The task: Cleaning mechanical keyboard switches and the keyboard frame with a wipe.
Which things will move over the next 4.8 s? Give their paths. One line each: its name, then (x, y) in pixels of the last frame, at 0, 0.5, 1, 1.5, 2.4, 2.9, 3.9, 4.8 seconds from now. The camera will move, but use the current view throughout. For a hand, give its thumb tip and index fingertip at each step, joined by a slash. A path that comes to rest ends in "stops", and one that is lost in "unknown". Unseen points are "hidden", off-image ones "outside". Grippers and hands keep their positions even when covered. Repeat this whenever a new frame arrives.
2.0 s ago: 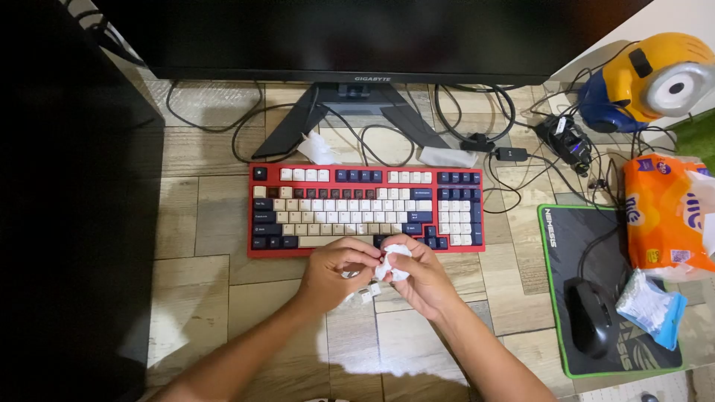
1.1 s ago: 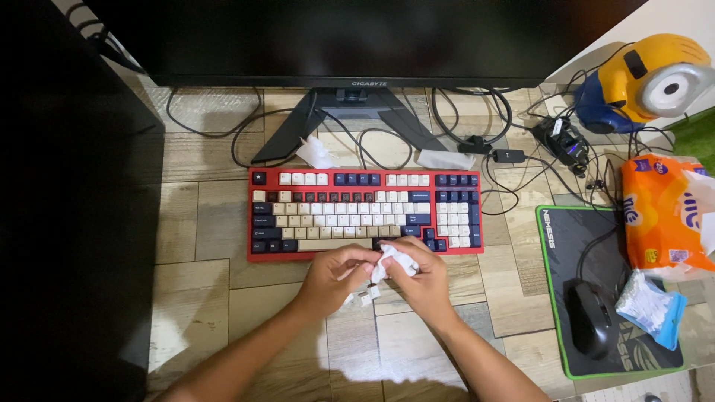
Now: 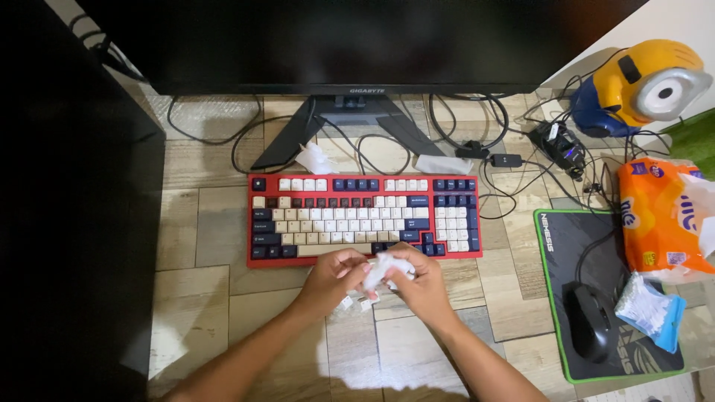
crumpled white wipe: (389, 269) (392, 267) (398, 231) (403, 198) (393, 198) (393, 231) (392, 297) (392, 278)
white keycap: (372, 257) (370, 252) (372, 220) (375, 200) stops
white keycap: (365, 305) (365, 305) (365, 305) (365, 305) (365, 305) (365, 305) (368, 300) (363, 272)
left hand: (368, 269)/(373, 270) (364, 261)/(370, 242) (369, 231)/(367, 213) (373, 205)/(371, 197) (369, 201)/(368, 196) (358, 226)/(364, 211) (345, 268)/(353, 258) (360, 282)/(367, 262)
right hand: (385, 271)/(381, 259) (384, 271)/(381, 245) (381, 238)/(385, 218) (381, 209)/(385, 194) (382, 212)/(380, 199) (386, 238)/(379, 218) (372, 307)/(364, 290) (371, 285)/(369, 277)

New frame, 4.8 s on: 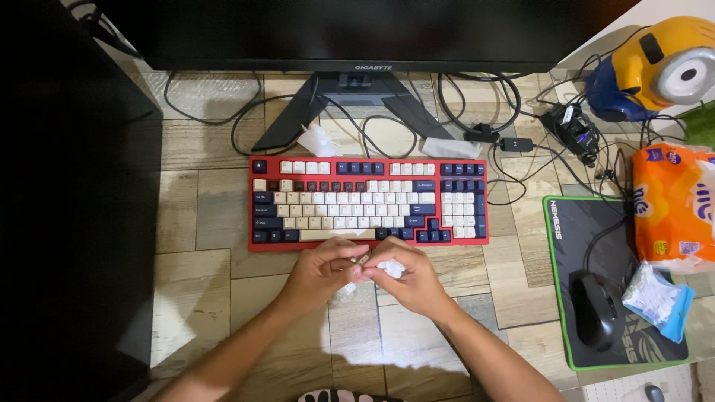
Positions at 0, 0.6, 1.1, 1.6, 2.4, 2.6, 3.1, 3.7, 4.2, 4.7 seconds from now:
crumpled white wipe: (390, 268) (390, 255) (385, 260) (383, 259) (386, 256) (386, 259) (389, 262) (387, 258) (387, 261) (399, 240)
right hand: (368, 274)/(367, 266) (381, 268)/(381, 244) (372, 268)/(370, 245) (368, 261)/(370, 254) (374, 256)/(374, 253) (371, 265)/(374, 255) (376, 267)/(380, 253) (375, 257)/(378, 252) (375, 258)/(382, 256) (392, 238)/(397, 240)

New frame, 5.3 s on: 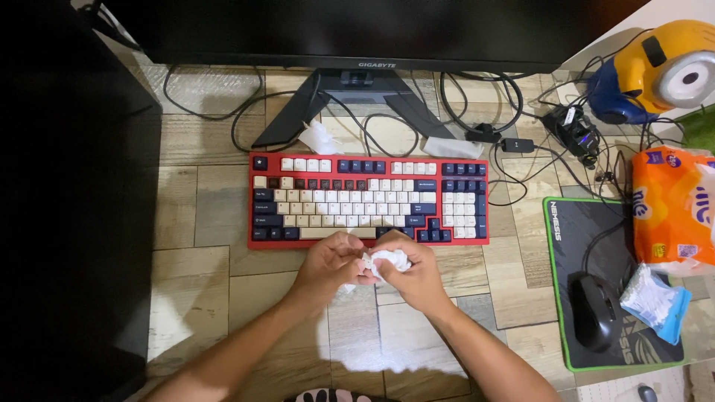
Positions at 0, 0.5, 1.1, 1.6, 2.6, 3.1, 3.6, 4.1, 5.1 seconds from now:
crumpled white wipe: (390, 262) (397, 256) (396, 262) (392, 262) (398, 215) (390, 194) (395, 185) (400, 208) (408, 247)
white keycap: (366, 261) (366, 256) (372, 261) (366, 252) (367, 208) (363, 185) stops
left hand: (362, 264)/(364, 251) (365, 265)/(370, 250) (369, 273)/(366, 247) (366, 263)/(371, 242) (362, 227)/(360, 205) (356, 187)/(356, 180) (354, 184)/(353, 177) (354, 198)/(354, 187) (378, 286)/(383, 269)
right hand: (376, 264)/(372, 256) (384, 256)/(379, 250) (381, 267)/(383, 256) (377, 266)/(376, 255) (373, 220)/(376, 201) (367, 194)/(368, 179) (366, 190)/(369, 177) (367, 198)/(367, 188) (403, 247)/(402, 233)

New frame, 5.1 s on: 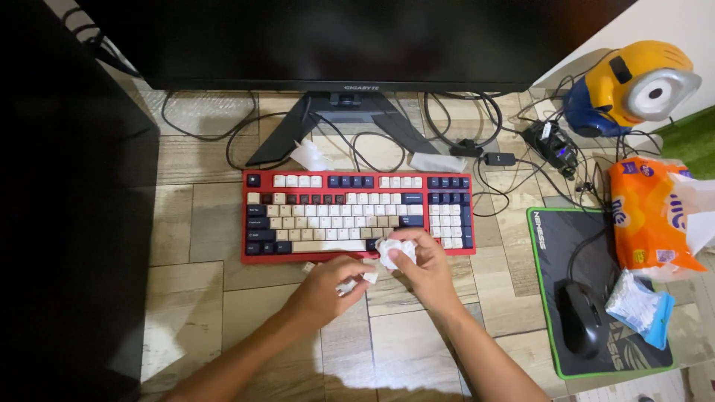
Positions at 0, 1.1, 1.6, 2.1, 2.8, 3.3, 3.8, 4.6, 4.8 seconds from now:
crumpled white wipe: (397, 251) (379, 264) stops
white keycap: (370, 276) (360, 263) (364, 251) (364, 259) (362, 255) (361, 252) (362, 253) (361, 259) (361, 260)
left hand: (368, 289)/(373, 273) (358, 265)/(364, 254) (357, 257)/(363, 241) (362, 265)/(367, 254) (359, 259)/(365, 247) (361, 262)/(367, 240) (360, 261)/(365, 238) (363, 269)/(364, 242) (364, 269)/(365, 242)
right hand: (392, 252)/(391, 239) (371, 257)/(371, 257) (385, 248)/(376, 247) (377, 254)/(376, 249) (372, 258)/(377, 259) (373, 257)/(375, 252) (370, 262)/(375, 261) (372, 257)/(375, 253) (372, 258)/(375, 255)

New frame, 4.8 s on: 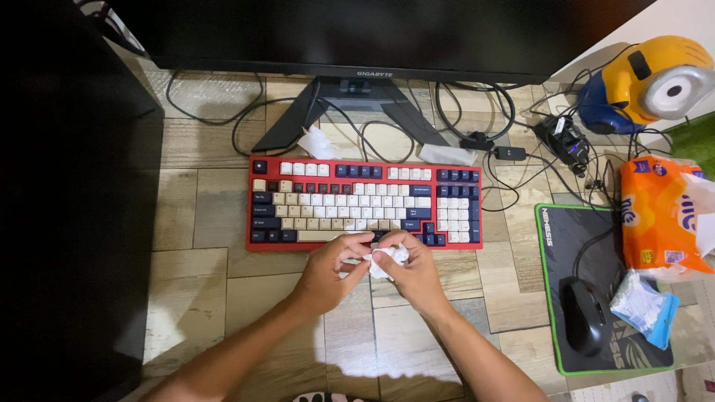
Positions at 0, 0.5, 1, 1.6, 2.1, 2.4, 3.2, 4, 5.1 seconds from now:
crumpled white wipe: (388, 261) (389, 263) (388, 261) (394, 259) (395, 257) (400, 254) (393, 257) (364, 205) hidden
white keycap: (368, 257) hidden hidden (369, 260) (368, 252) (363, 245) (373, 242) (343, 195) (334, 189)
left hand: (369, 266)/(371, 238) (371, 273)/(373, 241) (370, 269)/(372, 237) (373, 273)/(376, 233) (368, 261)/(370, 230) (364, 259)/(362, 223) (368, 259)/(368, 243) (334, 202)/(336, 188) (333, 201)/(329, 198)
right hand: (377, 255)/(380, 252) (375, 260)/(382, 255) (374, 257)/(380, 253) (381, 255)/(388, 248) (382, 254)/(388, 247) (387, 249)/(385, 234) (375, 256)/(382, 239) (345, 205)/(347, 190) (344, 201)/(341, 181)

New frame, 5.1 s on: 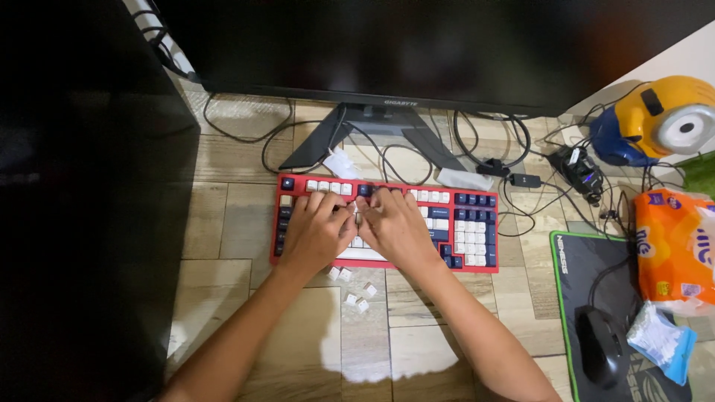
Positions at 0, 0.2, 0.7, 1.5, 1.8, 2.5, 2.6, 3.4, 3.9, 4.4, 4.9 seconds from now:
crumpled white wipe: hidden hidden (410, 265) (425, 256) (431, 262) (441, 292) (435, 294) (413, 285) (400, 277) (403, 282) (402, 284)
white keycap with red underside: (370, 290) (370, 290) (370, 290) (370, 290) (370, 290) (412, 289) (411, 288) (383, 259) (385, 270) stops
left hand: (352, 218)/(348, 215) (351, 222)/(347, 214) (369, 299)/(378, 281) (383, 292)/(383, 281) (384, 287)/(379, 282) (330, 236)/(324, 238) (340, 240)/(334, 249) (376, 259)/(384, 253) (381, 274)/(389, 262) (384, 278)/(385, 254) (384, 275)/(386, 253)
right hand: (361, 218)/(360, 200) (362, 225)/(359, 198) (409, 267)/(403, 249) (424, 244)/(423, 236) (428, 248)/(424, 242) (420, 303)/(405, 275) (414, 298)/(404, 281) (410, 261)/(404, 262) (396, 268)/(395, 257) (397, 270)/(399, 263) (396, 272)/(398, 266)

